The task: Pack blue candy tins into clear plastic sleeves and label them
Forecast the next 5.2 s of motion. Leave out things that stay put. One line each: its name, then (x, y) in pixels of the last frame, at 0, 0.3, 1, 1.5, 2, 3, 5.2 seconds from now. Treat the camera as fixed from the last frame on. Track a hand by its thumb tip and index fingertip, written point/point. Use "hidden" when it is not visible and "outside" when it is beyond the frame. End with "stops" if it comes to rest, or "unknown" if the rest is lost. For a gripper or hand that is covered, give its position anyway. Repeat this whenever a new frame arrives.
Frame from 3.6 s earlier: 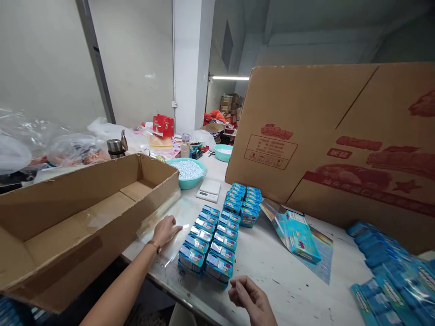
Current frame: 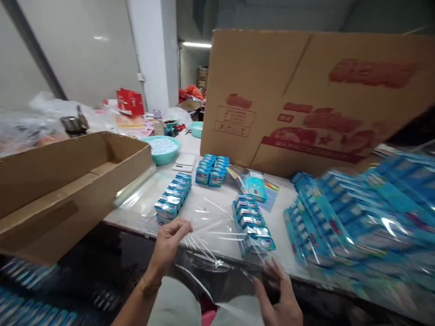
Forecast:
long blue tray of candy tins: (251, 225) (251, 225) (251, 225) (251, 225) (251, 225) (249, 212) (238, 219)
clear plastic sleeve: (217, 249) (226, 275) (277, 286) (292, 296) (270, 297) (253, 218) (239, 219)
left hand: (190, 224)/(190, 235) (207, 226)/(204, 239) (226, 232)/(228, 232) (268, 225)/(275, 221) (255, 256)/(258, 266) (238, 199)/(235, 212) (225, 196)/(227, 189)
right hand: (254, 278)/(269, 259) (273, 288)/(277, 285) (329, 304)/(319, 287) (319, 246)/(297, 225) (292, 260)/(292, 271) unknown

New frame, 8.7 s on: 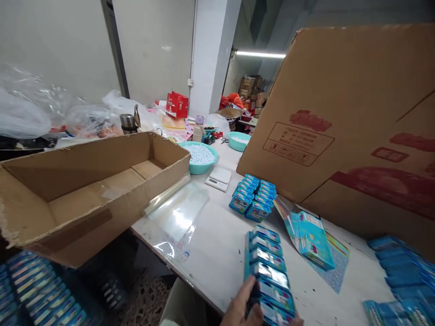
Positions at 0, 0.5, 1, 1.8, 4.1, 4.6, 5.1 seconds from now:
long blue tray of candy tins: (268, 276) (277, 279) (277, 279) (277, 279) (291, 253) (272, 228) (267, 227)
clear plastic sleeve: (178, 217) (183, 213) (231, 243) outside (352, 226) (305, 196) (279, 221)
left hand: (251, 295)/(247, 268) (187, 206)/(182, 212) (226, 254)/(227, 258) (280, 304)/(267, 278) (274, 238)/(278, 240) (269, 205)/(265, 211) (252, 229)/(249, 231)

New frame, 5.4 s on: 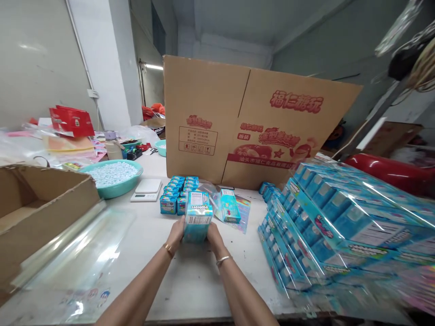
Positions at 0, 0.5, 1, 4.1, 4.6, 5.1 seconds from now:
long blue tray of candy tins: (197, 239) (200, 279) (202, 281) (250, 259) stops
clear plastic sleeve: (198, 235) (200, 290) (202, 286) (250, 261) stops
row of loose blue candy tins: (188, 188) (188, 188) (188, 188) hidden (194, 260) (202, 259)

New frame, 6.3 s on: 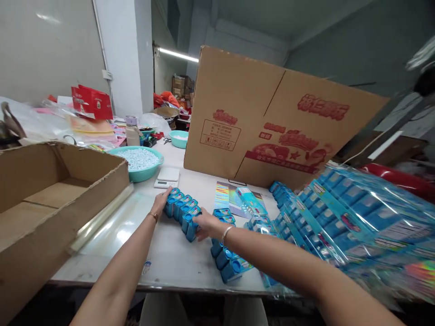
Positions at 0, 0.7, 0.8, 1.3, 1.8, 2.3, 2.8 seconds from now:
row of loose blue candy tins: (184, 211) (189, 243) (185, 240) stops
small teal cardboard box: (249, 201) (249, 201) (249, 201) (249, 201) (248, 188) (252, 175) (228, 181)
holographic sticker sheet: (231, 198) (231, 198) (231, 198) (231, 198) (231, 198) (237, 198) (209, 179)
left hand: (173, 188)/(175, 194) (178, 196)/(187, 202) (168, 202)/(178, 202) (173, 218)/(179, 214) (199, 188)/(194, 183) (230, 209)/(231, 206) (185, 166)/(187, 169)
right hand: (192, 218)/(199, 210) (214, 264)/(215, 246) (208, 255)/(213, 234) (212, 210)/(214, 195) (247, 188)/(248, 189) (261, 173)/(253, 174) (236, 173)/(238, 174)

